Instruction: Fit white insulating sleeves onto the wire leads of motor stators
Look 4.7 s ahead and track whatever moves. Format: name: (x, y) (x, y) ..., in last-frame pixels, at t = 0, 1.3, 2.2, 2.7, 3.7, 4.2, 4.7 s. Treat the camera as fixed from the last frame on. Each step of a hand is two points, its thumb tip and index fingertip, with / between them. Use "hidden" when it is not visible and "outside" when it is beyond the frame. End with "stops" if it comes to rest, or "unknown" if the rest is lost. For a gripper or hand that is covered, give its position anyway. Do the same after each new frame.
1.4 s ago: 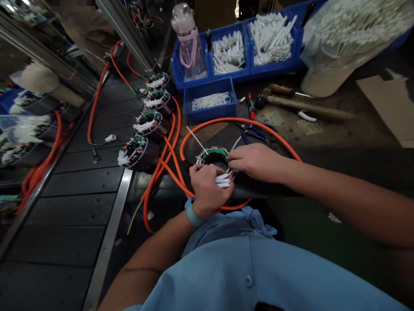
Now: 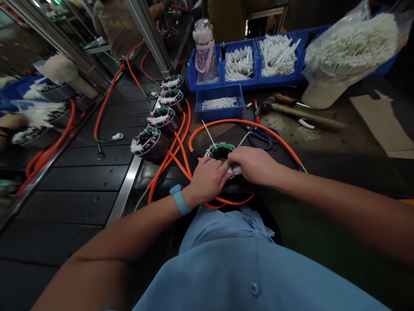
white cable tie: hidden hidden (239, 189) (235, 182) (238, 174) stops
left hand: (230, 174)/(229, 167) (231, 172)/(233, 161) (231, 173)/(233, 160) (231, 173)/(230, 155) (232, 173)/(238, 169) stops

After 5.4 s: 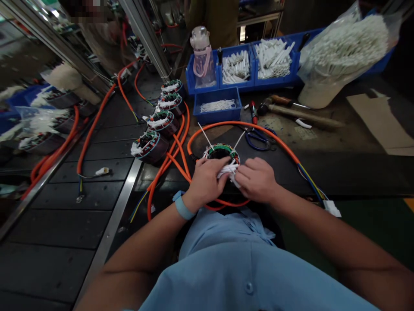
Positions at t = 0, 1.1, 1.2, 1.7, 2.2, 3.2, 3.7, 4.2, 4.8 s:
white cable tie: (233, 174) (222, 161) (222, 161) (227, 151) stops
white cable tie: hidden hidden hidden hidden hidden (246, 193) (244, 193) (235, 180) (234, 176)
left hand: (228, 174)/(232, 164) (229, 176)/(221, 173) (227, 177)/(221, 175) (236, 172)/(231, 166) (234, 173)/(234, 159) (230, 177)/(232, 160) (230, 178)/(231, 160) (230, 176)/(236, 170) (229, 176)/(236, 169)
right hand: (234, 179)/(239, 182) (223, 160)/(226, 163) (222, 161)/(225, 164) (333, 73)/(335, 61) (323, 70)/(325, 61) (273, 229)/(269, 226) (272, 231)/(265, 227) (239, 188)/(241, 179) (236, 177)/(237, 176)

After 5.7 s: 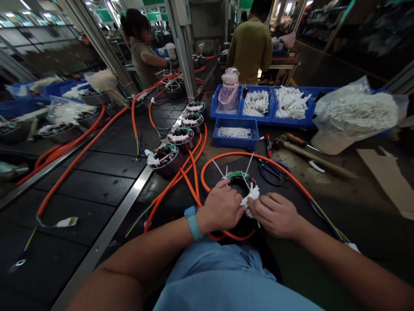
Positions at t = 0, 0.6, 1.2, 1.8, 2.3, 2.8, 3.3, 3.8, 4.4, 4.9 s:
white cable tie: (253, 210) (237, 183) (247, 183) (247, 183) (247, 183) hidden hidden hidden hidden hidden
white cable tie: hidden hidden hidden hidden (314, 170) (267, 237) (255, 232) (250, 218) (252, 216) (250, 220)
left hand: (246, 209)/(238, 205) (236, 207)/(240, 199) (242, 203)/(239, 202) (244, 204)/(250, 198) (245, 203)/(253, 193) (246, 207)/(253, 188) (245, 203)/(251, 186) (245, 203)/(252, 186) (245, 205)/(253, 203) (243, 205)/(249, 197)
right hand: (253, 211)/(247, 210) (244, 184)/(245, 189) (350, 129)/(357, 122) (354, 126)/(360, 122) (325, 179)/(325, 172) (289, 287)/(288, 285) (264, 264)/(259, 266) (252, 227)/(251, 223) (248, 216)/(256, 213) (247, 218)/(254, 224)

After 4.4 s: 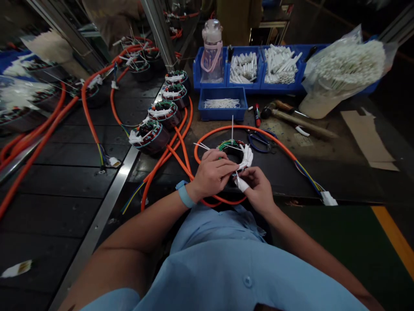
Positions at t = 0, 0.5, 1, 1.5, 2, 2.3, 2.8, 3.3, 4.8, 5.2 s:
motor stator with orange cable: (234, 158) (233, 159) (231, 159) (230, 158) (229, 161) (227, 163) (227, 163) (226, 163) (222, 164) (222, 164)
white cable tie: (237, 175) (233, 177) (232, 166) (229, 165) (226, 163) stops
blue-handled scissors: (259, 141) (259, 141) (259, 141) (259, 141) (259, 141) (259, 141) (257, 140) (283, 180) (244, 152) (252, 154)
bunch of white cable tie offcuts: hidden hidden hidden hidden hidden hidden hidden hidden (210, 136) (196, 137)
left hand: (232, 171)/(240, 168) (231, 171)/(237, 164) (232, 172)/(230, 169) (231, 172)/(230, 172) (228, 179)/(228, 168) (225, 180)/(227, 170) (228, 182)/(226, 172) (235, 167)/(234, 160) (213, 138)/(217, 138) (200, 137)/(205, 130)
right hand: (236, 181)/(243, 177) (234, 181)/(241, 186) (234, 169)/(233, 163) (234, 160)/(237, 164) (286, 159)/(290, 144) (332, 155)/(328, 143) (261, 145)/(258, 133) (283, 182)/(268, 167) (242, 149)/(234, 144) (253, 153)/(242, 147)

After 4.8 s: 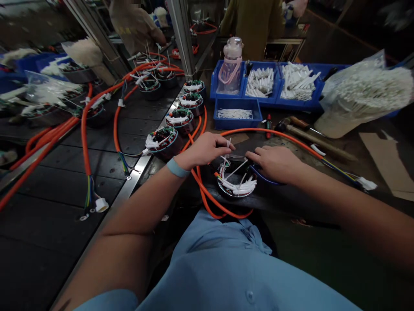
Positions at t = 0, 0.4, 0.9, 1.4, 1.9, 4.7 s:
blue-handled scissors: (259, 168) (264, 170) (255, 170) (279, 190) (276, 192) (273, 170)
bunch of white cable tie offcuts: (227, 149) (213, 148) (216, 158) (234, 183) (227, 169) hidden
left hand: (230, 152)/(234, 152) (218, 149)/(222, 142) (219, 156)/(221, 158) (237, 186)/(244, 177) (236, 170)/(232, 177) (252, 194)/(244, 182)
right hand: (257, 164)/(248, 157) (267, 169)/(256, 162) (258, 168)/(248, 163) (285, 192)/(271, 181) (281, 189)/(267, 182) (299, 147)/(294, 135)

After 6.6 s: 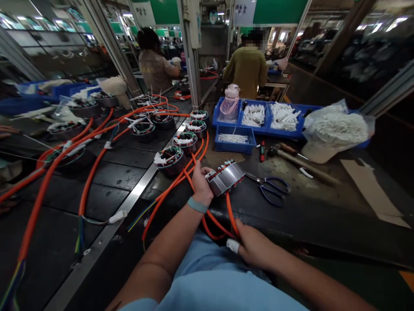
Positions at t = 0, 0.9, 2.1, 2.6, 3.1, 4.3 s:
motor stator with orange cable: hidden (221, 179) (220, 179) (220, 179) (220, 179) (190, 122)
red and green marker pen: (263, 151) hidden (235, 164) (266, 192) (271, 193) (247, 158)
red marker cap: hidden hidden (211, 204) (224, 198) (247, 182) hidden

